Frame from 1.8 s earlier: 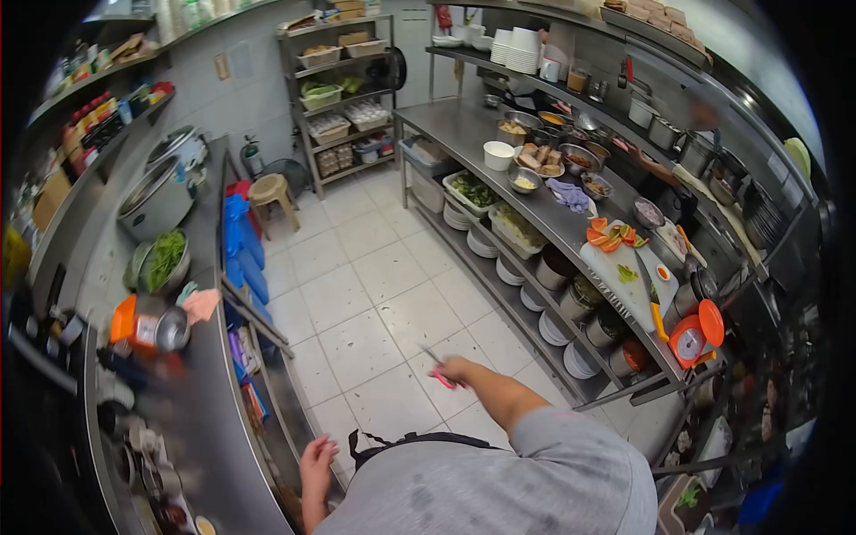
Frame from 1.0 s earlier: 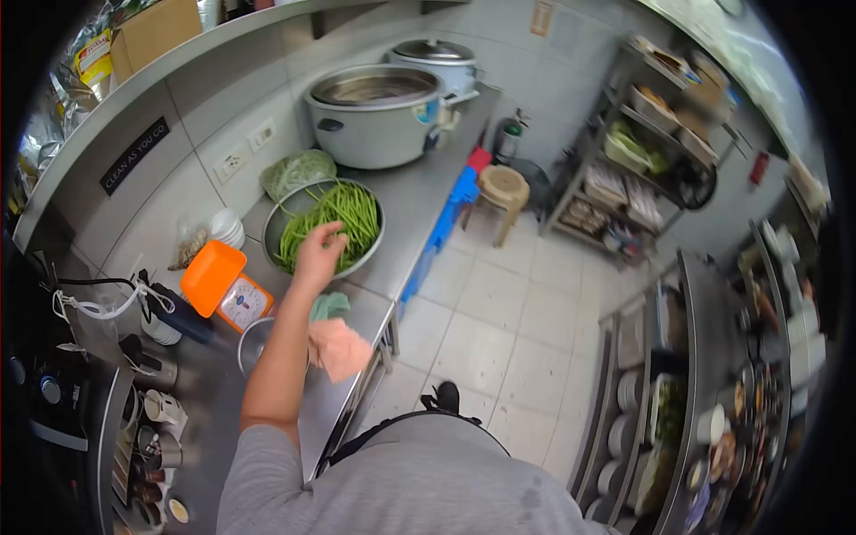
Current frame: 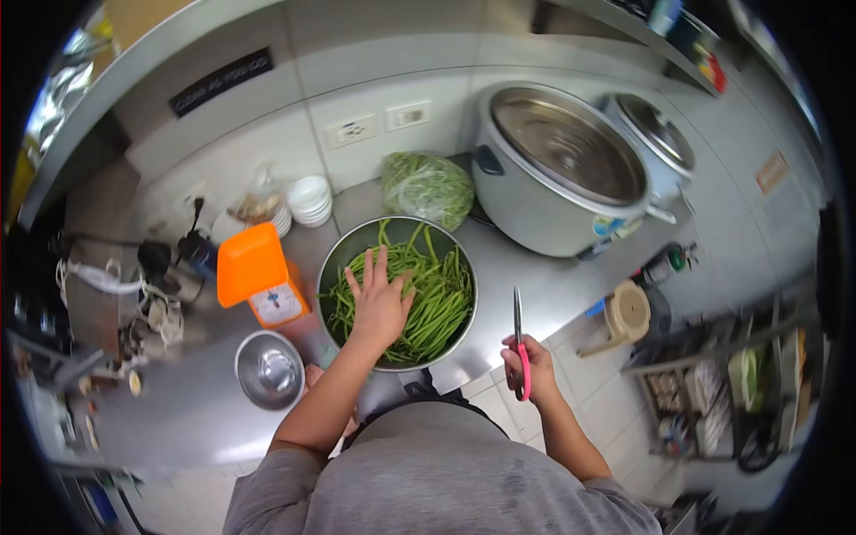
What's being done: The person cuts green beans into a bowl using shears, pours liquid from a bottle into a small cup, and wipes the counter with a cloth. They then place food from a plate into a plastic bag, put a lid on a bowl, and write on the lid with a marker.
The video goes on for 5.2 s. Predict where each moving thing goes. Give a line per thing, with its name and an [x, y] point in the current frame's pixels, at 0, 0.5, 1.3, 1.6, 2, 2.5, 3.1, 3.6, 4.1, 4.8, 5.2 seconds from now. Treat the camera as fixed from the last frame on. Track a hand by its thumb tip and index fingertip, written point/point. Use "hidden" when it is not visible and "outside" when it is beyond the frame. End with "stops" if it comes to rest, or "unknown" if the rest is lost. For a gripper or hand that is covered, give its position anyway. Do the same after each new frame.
pink-handled kitchen shears: [520, 348] [445, 252] [355, 271] [279, 349] [270, 362] [305, 413] [306, 411] [300, 406] stops
handful of green beans: hidden [406, 267] [308, 324] [263, 389] [259, 409] [251, 405] [261, 412] [259, 413] [255, 396] [258, 396] [264, 384]
left hand: [410, 290]/[403, 270] [418, 269]/[421, 261] [305, 297]/[326, 300] [262, 373]/[276, 379] [258, 382]/[273, 384] [257, 385]/[267, 388] [273, 399]/[281, 402] [272, 401]/[279, 403] [262, 381]/[262, 378] [266, 382]/[269, 379] [274, 387]/[273, 387]
right hand: [502, 348]/[506, 342] [425, 250]/[428, 223] [324, 281]/[337, 250] [260, 363]/[265, 337] [256, 371]/[261, 350] [289, 421]/[313, 423] [291, 417]/[303, 416] [284, 414]/[299, 411] [279, 414]/[293, 415] [279, 414]/[297, 411] [272, 411]/[299, 407]

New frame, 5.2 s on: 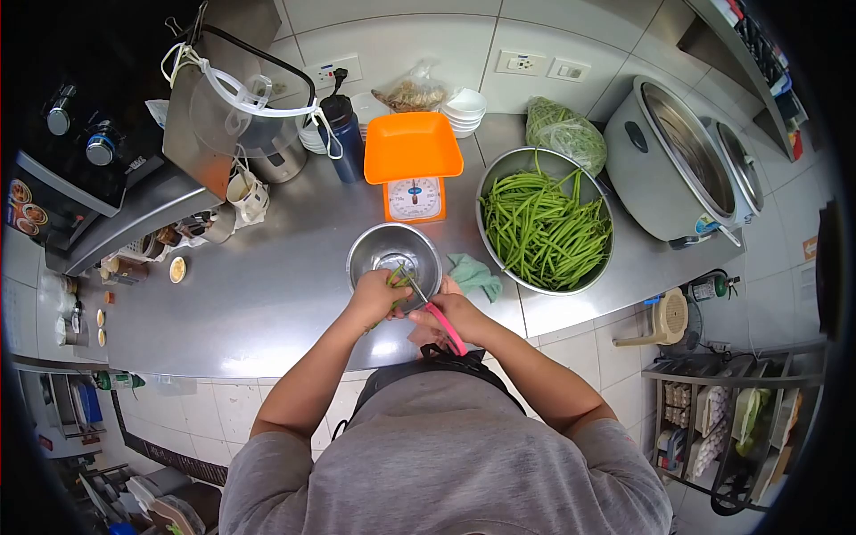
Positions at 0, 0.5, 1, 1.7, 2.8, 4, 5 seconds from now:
pink-handled kitchen shears: [433, 309] [427, 299] [415, 316] [427, 309] [419, 322] [422, 308] [413, 303]
handful of green beans: [396, 282] [391, 288] [345, 250] [372, 280] [359, 269] [362, 264] [361, 253]
left hand: [410, 287]/[406, 287] [409, 283]/[406, 282] [335, 236]/[330, 229] [366, 267]/[361, 262] [347, 259]/[341, 255] [349, 255]/[345, 250] [351, 241]/[344, 238]
right hand: [412, 313]/[429, 315] [408, 293]/[420, 308] [394, 308]/[402, 326] [406, 301]/[415, 313] [400, 319]/[410, 329] [404, 312]/[418, 312] [397, 291]/[403, 312]

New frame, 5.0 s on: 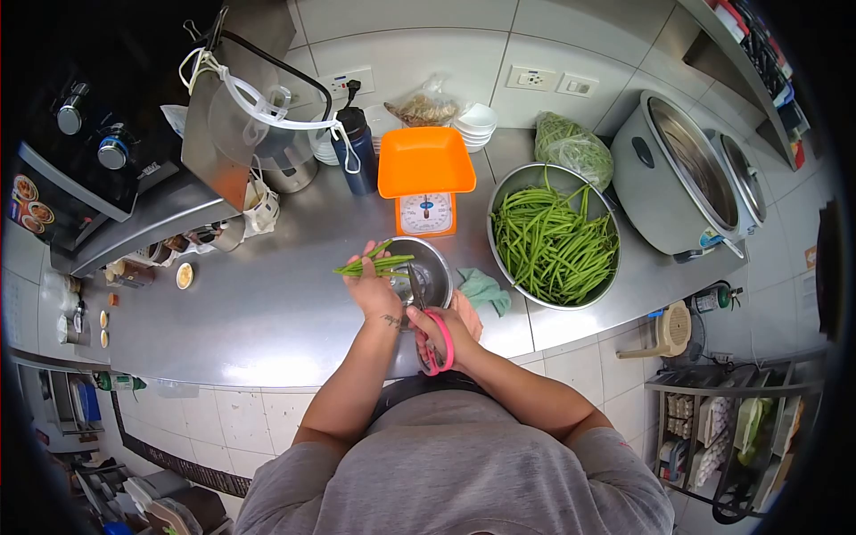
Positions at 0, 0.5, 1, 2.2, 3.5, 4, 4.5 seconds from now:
pink-handled kitchen shears: [425, 317] [551, 297] [565, 287] [189, 475] hidden hidden hidden
handful of green beans: [373, 266] [396, 358] [481, 297] hidden hidden hidden hidden
left hand: [364, 254]/[356, 251] [403, 363]/[401, 348] [477, 305]/[473, 292] [215, 516]/[213, 510] unknown
right hand: [411, 306]/[415, 326] [527, 309]/[531, 292] [544, 303]/[539, 284] [193, 478]/[182, 467] unknown

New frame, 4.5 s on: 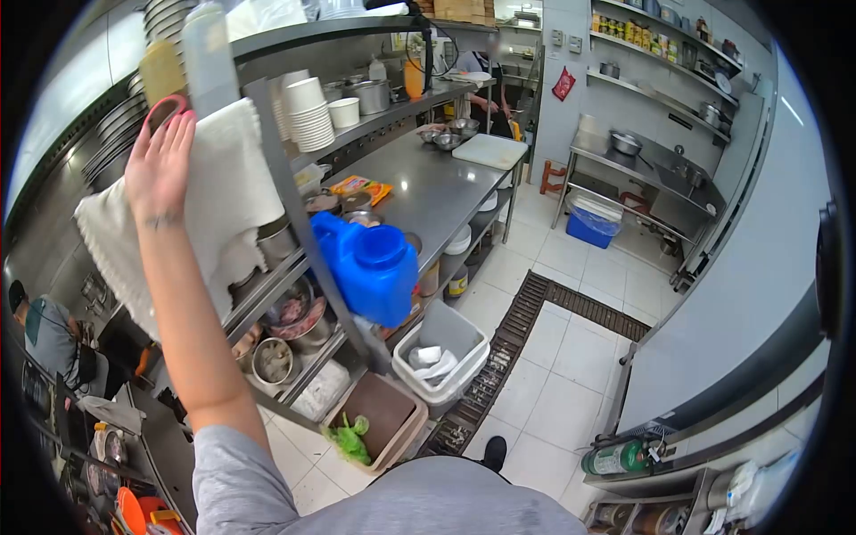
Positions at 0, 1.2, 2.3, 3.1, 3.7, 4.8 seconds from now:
left hand: [148, 124]/[172, 114] [612, 344]/[610, 346] outside outside unknown
right hand: [548, 525]/[549, 528] [594, 494]/[593, 498] outside outside unknown

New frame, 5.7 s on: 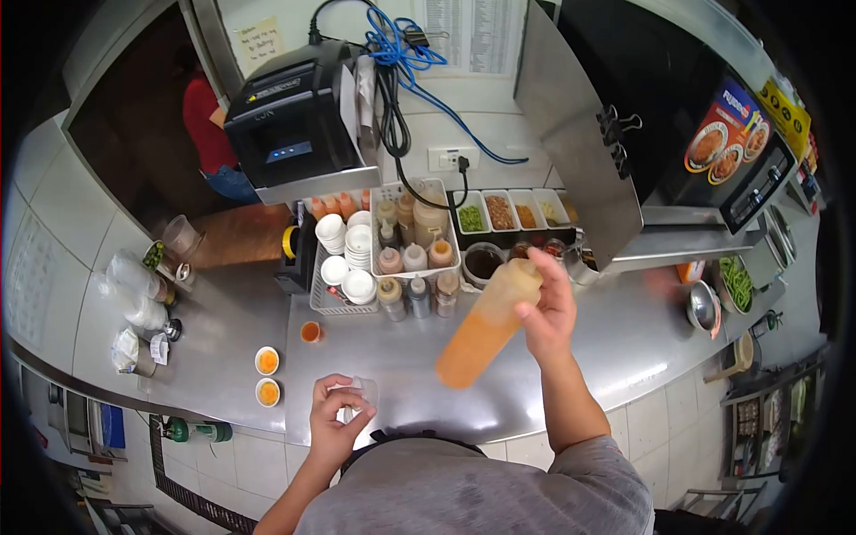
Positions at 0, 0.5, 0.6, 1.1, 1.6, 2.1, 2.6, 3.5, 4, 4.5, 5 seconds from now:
squeeze bottle of amber sauce: [488, 325] [497, 340] [499, 336] [476, 341] [475, 327] [479, 324] [424, 266] [403, 236] stops
small clear plastic cup: [356, 400] [372, 398] [379, 398] [409, 366] [421, 367] [402, 367] [385, 367] [372, 369] stops
small clear plastic lid: [346, 405] [358, 403] [363, 404] hidden hidden hidden hidden [349, 381] stops
left hand: [374, 409]/[363, 404] [388, 411]/[353, 368] [392, 409]/[351, 361] [406, 384]/[395, 329] [416, 383]/[404, 329] unknown
right hand: [510, 304]/[529, 255] [522, 321]/[534, 305] [507, 327]/[529, 303] [470, 353]/[457, 323] [457, 347]/[437, 335] [460, 340]/[440, 328] [406, 294]/[417, 240] [473, 220]/[472, 208] [464, 213]/[464, 216] [469, 214]/[469, 208] [372, 359]/[360, 358]

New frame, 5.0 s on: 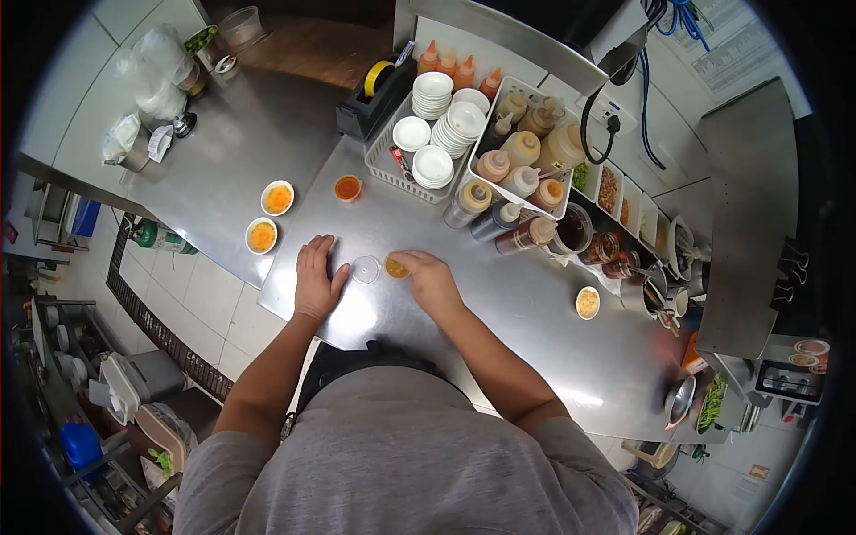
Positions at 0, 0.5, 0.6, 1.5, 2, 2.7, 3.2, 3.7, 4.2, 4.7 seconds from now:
small steel bowl: [679, 400] [679, 400] [679, 400] [679, 400] [679, 400] [679, 400] [657, 389] [657, 395] [667, 395] [679, 363]
pink and green cloths: [678, 420] [678, 420] [678, 420] [678, 420] [678, 420] [678, 420] [687, 403] [645, 399] [668, 391] [667, 430]
small clear plastic lid: [366, 269] [366, 269] [366, 269] [396, 258] [402, 258] hidden hidden hidden hidden hidden
left hand: [347, 263]/[331, 235] [329, 258]/[331, 249] [329, 251]/[338, 246] [397, 253]/[396, 253] [390, 249]/[387, 239] [585, 384]/[588, 375] [659, 392]/[658, 370] [634, 394]/[637, 379] [645, 396]/[647, 380] [664, 377]/[659, 358]
right hand: [412, 263]/[398, 254] [409, 272]/[399, 236] [408, 279]/[403, 234] [396, 261]/[406, 252] [444, 301]/[461, 280] [677, 425]/[667, 424] [689, 402]/[697, 402] [658, 401]/[650, 400] [670, 392]/[667, 390] [678, 427]/[676, 429]

